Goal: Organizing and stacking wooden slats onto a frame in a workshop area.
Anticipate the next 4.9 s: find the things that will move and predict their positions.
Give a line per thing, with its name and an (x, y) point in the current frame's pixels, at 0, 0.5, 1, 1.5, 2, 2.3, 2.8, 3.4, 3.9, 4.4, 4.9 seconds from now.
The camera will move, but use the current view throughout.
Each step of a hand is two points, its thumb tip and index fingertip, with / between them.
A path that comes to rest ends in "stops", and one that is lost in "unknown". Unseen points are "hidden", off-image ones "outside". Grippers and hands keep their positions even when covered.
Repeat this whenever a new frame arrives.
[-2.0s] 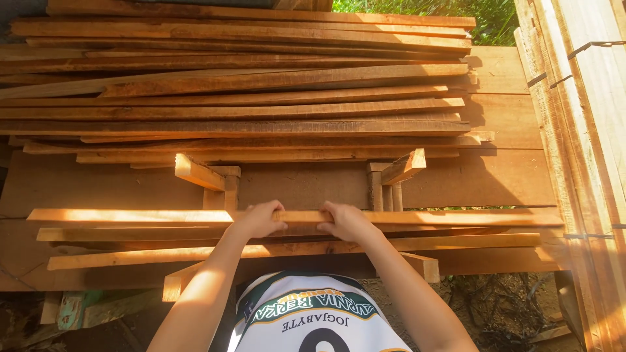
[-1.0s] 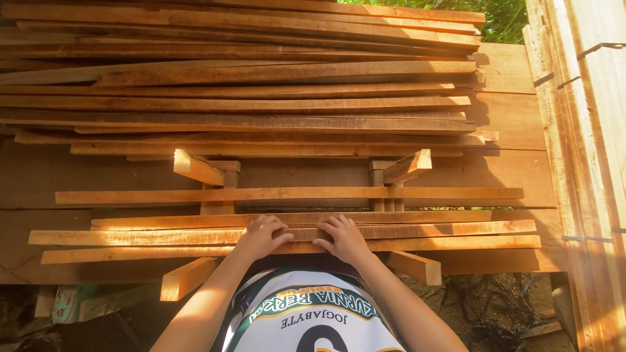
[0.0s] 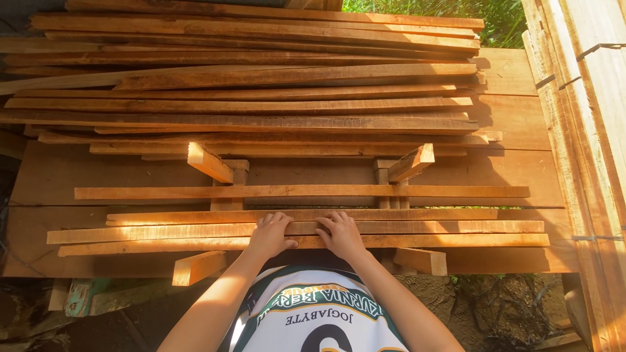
orange wooden slat: (302, 191) (302, 191) (302, 191) (302, 191) (302, 191) (302, 191) (316, 193) (305, 221) stops
long rough-sawn brown slat: (298, 229) (297, 231) (297, 227) (295, 240) (294, 240) (294, 243) (311, 238) (301, 238) stops
left hand: (293, 246)/(291, 222) (293, 255)/(291, 224) (298, 236)/(295, 221) (291, 252)/(293, 233) (290, 252)/(290, 236) (296, 250)/(293, 241) (306, 243)/(297, 238) (292, 226)/(289, 220) (296, 229)/(288, 222) (294, 230)/(287, 221) (289, 229)/(289, 221)
right hand: (316, 231)/(318, 221) (315, 232)/(319, 224) (312, 231)/(316, 221) (317, 251)/(317, 231) (319, 251)/(315, 232) (315, 225)/(318, 215) (320, 205)/(325, 193) (314, 223)/(317, 217) stops

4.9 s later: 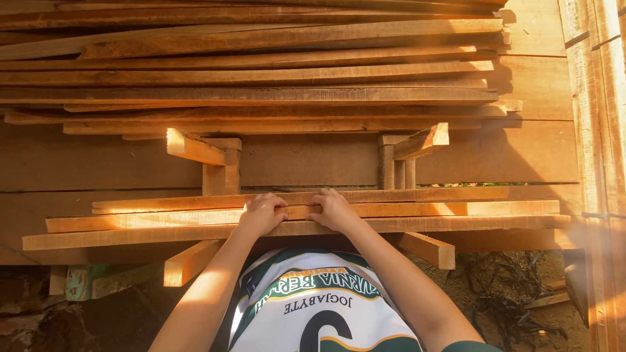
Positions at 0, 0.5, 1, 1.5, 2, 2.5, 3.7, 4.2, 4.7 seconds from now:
long pale wooden slat: (164, 32) (164, 32) (164, 32) (164, 32) (164, 32) (164, 32) (216, 48) (217, 56) (266, 57)
brown slat with a pointed end: (291, 38) (291, 38) (291, 38) (291, 38) (294, 36) (289, 61) stops
left hand: (284, 216)/(284, 207) (286, 211)/(284, 210) (285, 212)/(280, 211) (287, 138)/(283, 140) (263, 22)/(255, 35) (268, 26)/(250, 2) (258, 35)/(242, 25) (260, 43)/(250, 37) (252, 37)/(232, 38)
right hand: (308, 217)/(312, 207) (311, 197)/(323, 195) (307, 201)/(321, 198) (310, 130)/(314, 128) (320, 23)/(333, 29) (310, 26)/(318, 1) (308, 27)/(317, 16) (300, 35)/(318, 29) (345, 33)/(361, 21)

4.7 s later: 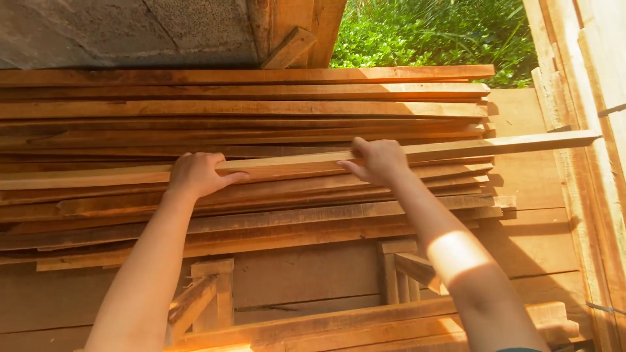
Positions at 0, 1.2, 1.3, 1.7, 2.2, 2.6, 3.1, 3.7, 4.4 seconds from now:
long pale wooden slat: (259, 169) (279, 278) (275, 271) (273, 268) (288, 275) (289, 286) (287, 288) (282, 295) (293, 294)
left hand: (245, 176)/(224, 173) (286, 319)/(268, 303) (285, 307)/(271, 290) (289, 286)/(282, 269) outside/(297, 334) outside/(295, 325) outside/(299, 324) (304, 330)/(286, 300) (300, 331)/(290, 304)
right hand: (343, 166)/(359, 152) (311, 325)/(331, 303) (313, 318)/(328, 295) (317, 290)/(325, 272) (300, 290)/(316, 279) (303, 303)/(319, 288) (307, 311)/(317, 296) (311, 324)/(312, 304) (314, 327)/(317, 307)

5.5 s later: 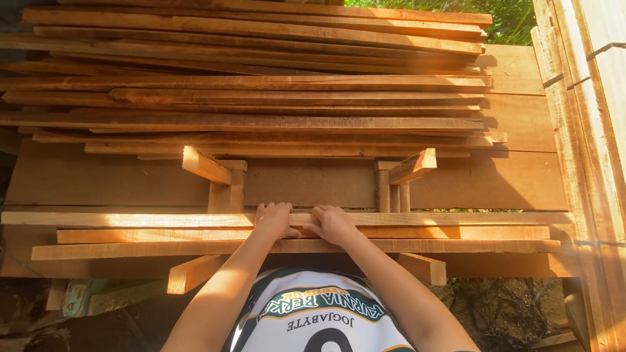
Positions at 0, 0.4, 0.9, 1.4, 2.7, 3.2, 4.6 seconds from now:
long pale wooden slat: (288, 219) (288, 223) (290, 218) (286, 221) (286, 220) (284, 220) (312, 203)
warped tan wooden slat: (259, 28) (259, 28) (259, 28) (259, 28) (259, 28) (259, 28) (273, 11)
left hand: (298, 237)/(288, 217) (296, 237)/(288, 217) (297, 238)/(289, 215) (297, 237)/(289, 214) (299, 253)/(298, 237) (308, 246)/(289, 210) (267, 55)/(254, 22)
right hand: (307, 228)/(313, 216) (311, 230)/(316, 218) (309, 227)/(309, 215) (305, 224)/(308, 216) (302, 219)/(328, 216) (299, 219)/(329, 222) (328, 61)/(337, 29)

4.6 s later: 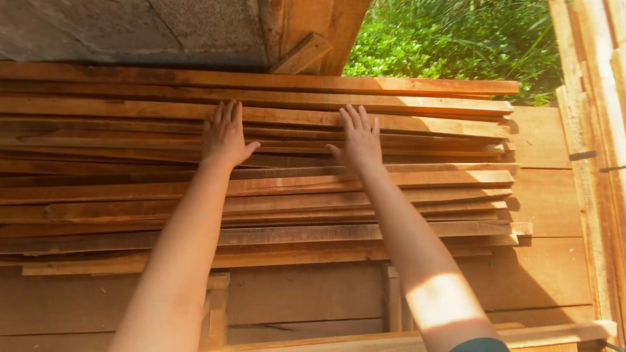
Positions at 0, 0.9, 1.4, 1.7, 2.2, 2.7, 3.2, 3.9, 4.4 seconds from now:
dark brown wooden slat: (289, 133) (287, 130) (288, 141) (297, 170) (289, 171) stops
golden-brown wooden slat: (284, 145) (283, 145) (283, 157) (292, 190) (288, 203) stops
warped tan wooden slat: (262, 115) (259, 116) (259, 116) (259, 116) (259, 116) (259, 116) (267, 125) (264, 156) (262, 168)
tan slat with a tapered end: hidden hidden (268, 130) (268, 130) (271, 137) (274, 155) (278, 158) hidden hidden
left hand: (257, 145)/(239, 105) (238, 149)/(238, 123) (240, 163)/(241, 134) (261, 184)/(258, 167) (251, 157)/(227, 137) (249, 145)/(234, 154) (253, 145)/(233, 120) (244, 146)/(226, 151) (235, 165)/(231, 173)
right hand: (330, 148)/(342, 112) (340, 160)/(338, 126) (345, 168)/(342, 137) (357, 193)/(360, 168) (334, 156)/(342, 135) (332, 151)/(347, 152) (329, 150)/(346, 131) (328, 147)/(342, 149) (327, 166)/(336, 169)

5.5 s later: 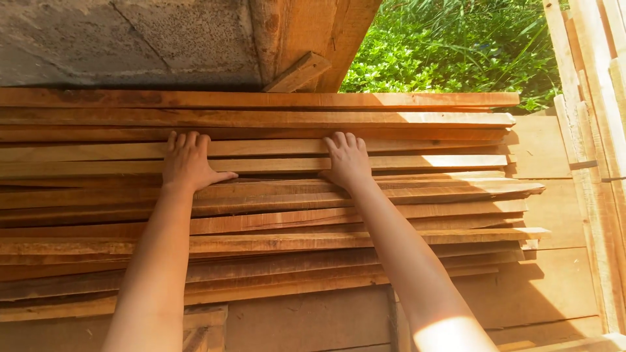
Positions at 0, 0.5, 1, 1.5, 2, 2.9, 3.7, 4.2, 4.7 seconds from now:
long pale wooden slat: (262, 148) (259, 151) (261, 155) (275, 161) (270, 243) outside (291, 351) (297, 350) outside
long pale wooden slat: (249, 165) (247, 167) (248, 166) (260, 165) (246, 227) (263, 215) stops
left hand: (233, 176)/(205, 144) (233, 175)/(212, 143) (225, 173)/(216, 145) (227, 176)/(218, 155) (262, 234)/(262, 213) outside (291, 338)/(287, 319) outside/(300, 350) outside/(266, 341)
right hand: (322, 176)/(326, 141) (324, 174)/(323, 141) (320, 171)/(321, 145) (351, 176)/(347, 148) (394, 241)/(398, 222) outside (328, 337)/(340, 317) (322, 332)/(332, 313) outside

